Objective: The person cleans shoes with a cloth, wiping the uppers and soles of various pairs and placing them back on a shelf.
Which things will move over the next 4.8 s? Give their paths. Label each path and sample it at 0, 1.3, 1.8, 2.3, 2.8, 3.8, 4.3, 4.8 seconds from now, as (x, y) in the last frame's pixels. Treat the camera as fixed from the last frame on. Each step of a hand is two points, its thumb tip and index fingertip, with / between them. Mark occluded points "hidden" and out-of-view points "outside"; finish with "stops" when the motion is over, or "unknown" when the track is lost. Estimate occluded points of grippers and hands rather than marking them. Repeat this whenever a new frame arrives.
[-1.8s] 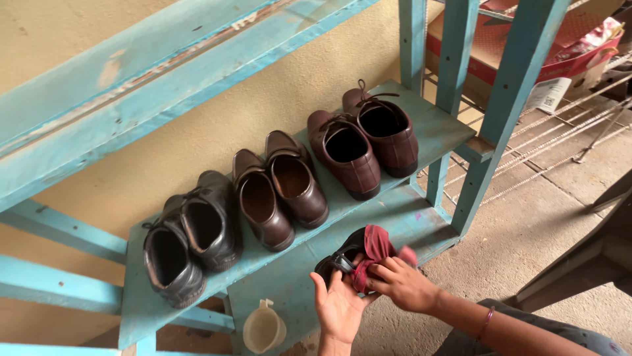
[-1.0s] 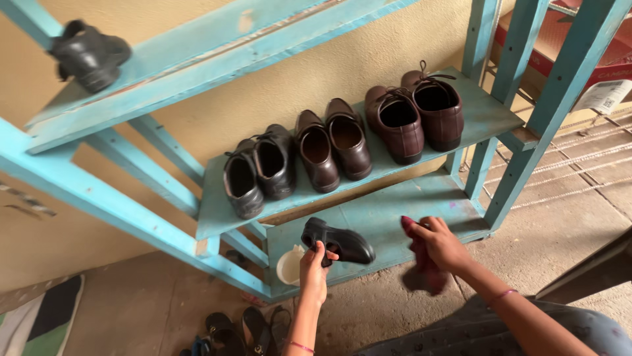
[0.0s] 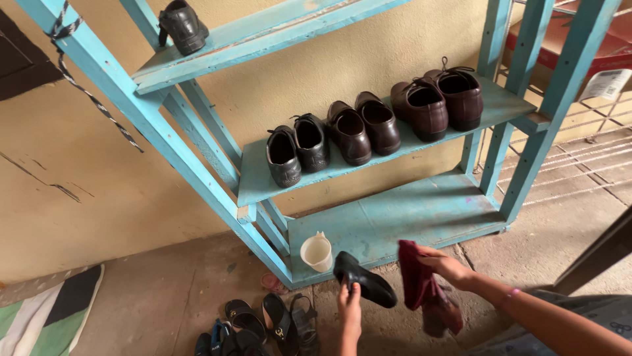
black strap shoe: (364, 280) (359, 271) (353, 263) (363, 279) (361, 282) (364, 282) (355, 268) (353, 269)
maroon cloth: (425, 287) (380, 270) (377, 280) (370, 275) (380, 274) (387, 270) (382, 283) (388, 283)
left hand: (357, 270)/(351, 260) (347, 273)/(344, 263) (345, 271)/(344, 261) (359, 273)/(352, 266) (361, 276)/(354, 275) (364, 279)/(352, 284) (353, 270)/(358, 266) (342, 277)/(350, 268)
right hand: (422, 257)/(409, 246) (380, 277)/(373, 254) (381, 288)/(377, 278) (379, 283)/(371, 273) (361, 243)/(352, 235) (375, 244)/(363, 242) (368, 268)/(359, 252) (362, 248)/(354, 247)

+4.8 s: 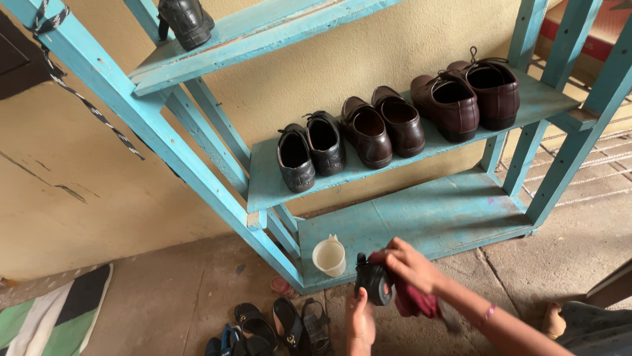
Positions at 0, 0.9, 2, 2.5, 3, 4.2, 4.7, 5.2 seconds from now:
black strap shoe: (373, 280) (383, 277) (366, 264) (371, 268) (367, 267) (365, 275) (367, 258) (379, 258)
maroon cloth: (415, 298) (423, 276) (417, 253) (426, 303) (422, 300) (413, 316) (400, 300) (404, 312)
left hand: (362, 288)/(369, 278) (374, 311)/(380, 288) (373, 282)/(368, 268) (381, 283)/(376, 269) (376, 288)/(377, 270) (387, 295)/(387, 297) (379, 283)/(376, 274) (381, 293)/(363, 259)
right hand: (385, 260)/(374, 256) (410, 238)/(386, 244) (423, 240)/(416, 219) (406, 269)/(385, 243) (407, 265)/(385, 240) (394, 277)/(372, 253) (394, 288)/(365, 267) (397, 288)/(376, 274)

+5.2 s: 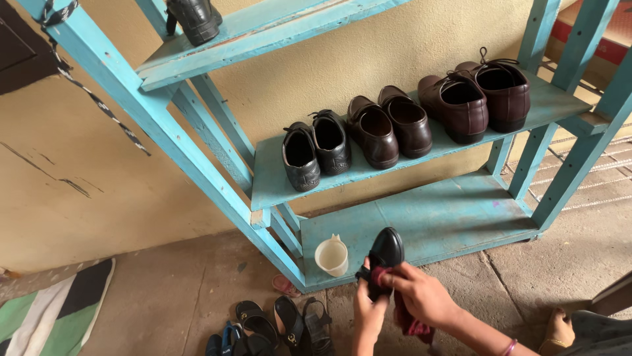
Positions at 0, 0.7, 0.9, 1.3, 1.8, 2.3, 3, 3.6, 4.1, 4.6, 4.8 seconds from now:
black strap shoe: (383, 259) (381, 257) (384, 257) (383, 265) (364, 261) (371, 264) (362, 262) (363, 276) (373, 275) (362, 272) (371, 272)
maroon cloth: (408, 314) (410, 315) (408, 298) (416, 296) (413, 314) (385, 283) (385, 279) (381, 287) (420, 305) (384, 289) (417, 321)
left hand: (385, 294)/(367, 260) (383, 297)/(368, 261) (387, 289)/(374, 262) (377, 281)/(367, 263) (353, 278)/(354, 265) (359, 286)/(358, 270) (356, 281)/(355, 262) (346, 288)/(348, 271) (370, 281)/(353, 262) (357, 282)/(344, 265) (369, 284)/(354, 262)
right hand: (401, 290)/(380, 275) (409, 296)/(385, 280) (403, 277)/(390, 264) (405, 259)/(398, 250) (406, 293)/(394, 282) (401, 294)/(381, 281) (391, 295)/(384, 277) (389, 307)/(379, 284) (391, 283)/(381, 271) (393, 310)/(385, 290) (393, 299)/(383, 280)

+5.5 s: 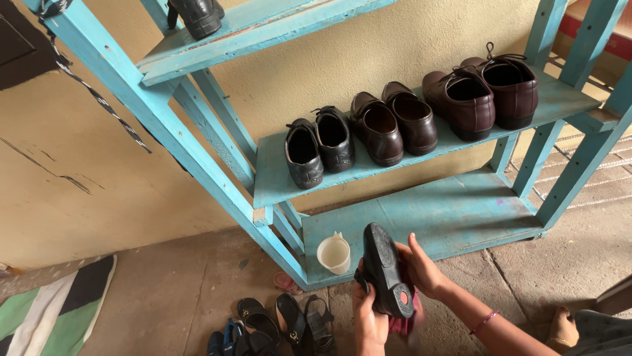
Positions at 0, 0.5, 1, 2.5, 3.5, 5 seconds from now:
black strap shoe: (386, 270) (348, 266) (376, 272) (368, 273) (379, 275) (391, 282)
maroon cloth: (407, 314) (398, 305) (406, 298) (410, 318) (413, 325) (426, 304)
left hand: (370, 283)/(366, 260) (335, 284)/(341, 270) (358, 284)/(366, 269) (352, 291)/(350, 270) (367, 284)/(361, 267) (371, 292)/(373, 275)
right hand: (412, 234)/(379, 244) (398, 273)/(378, 277) (385, 286)/(371, 266) (390, 299)/(382, 281) (396, 284)/(394, 281) (417, 275)/(409, 266)

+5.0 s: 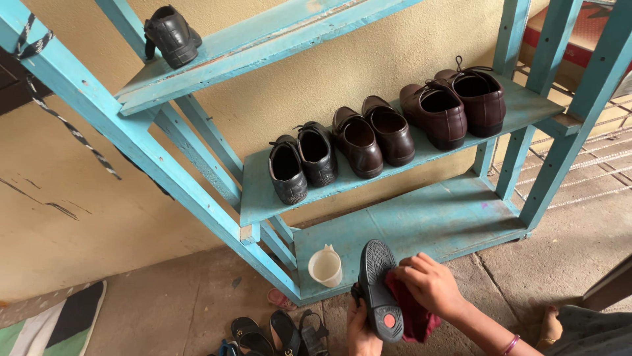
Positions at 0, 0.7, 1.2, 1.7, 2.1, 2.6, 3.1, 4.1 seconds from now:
black strap shoe: (380, 289) (395, 303) (396, 282) (380, 256) (341, 168) (229, 8) (230, 49) (228, 42)
maroon cloth: (413, 309) (427, 319) (437, 274) (471, 263) (462, 244) (452, 234) (449, 230) hidden
left hand: (361, 300)/(363, 283) (380, 305)/(377, 285) (397, 302)/(385, 281) (380, 287)/(380, 262) (351, 200)/(343, 169) (232, 15)/(222, 9) (233, 33)/(216, 21) (229, 71)/(207, 41)
right hand: (403, 280)/(395, 272) (391, 265)/(390, 258) (423, 242)/(422, 236) (449, 228)/(446, 224) (446, 221)/(445, 218) (440, 228)/(437, 223) (439, 230)/(438, 229) (432, 231)/(431, 232)

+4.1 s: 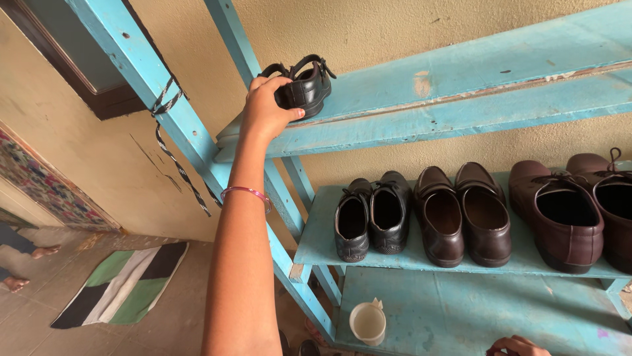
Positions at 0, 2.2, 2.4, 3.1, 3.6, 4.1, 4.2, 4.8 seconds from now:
small black buckle shoe: hidden (264, 345) outside outside (337, 348) (381, 355) (372, 339) (360, 346)
left hand: (302, 116)/(290, 82) outside outside outside (323, 339)/(325, 335) outside/(378, 350) outside/(375, 350) (348, 355)/(352, 351)

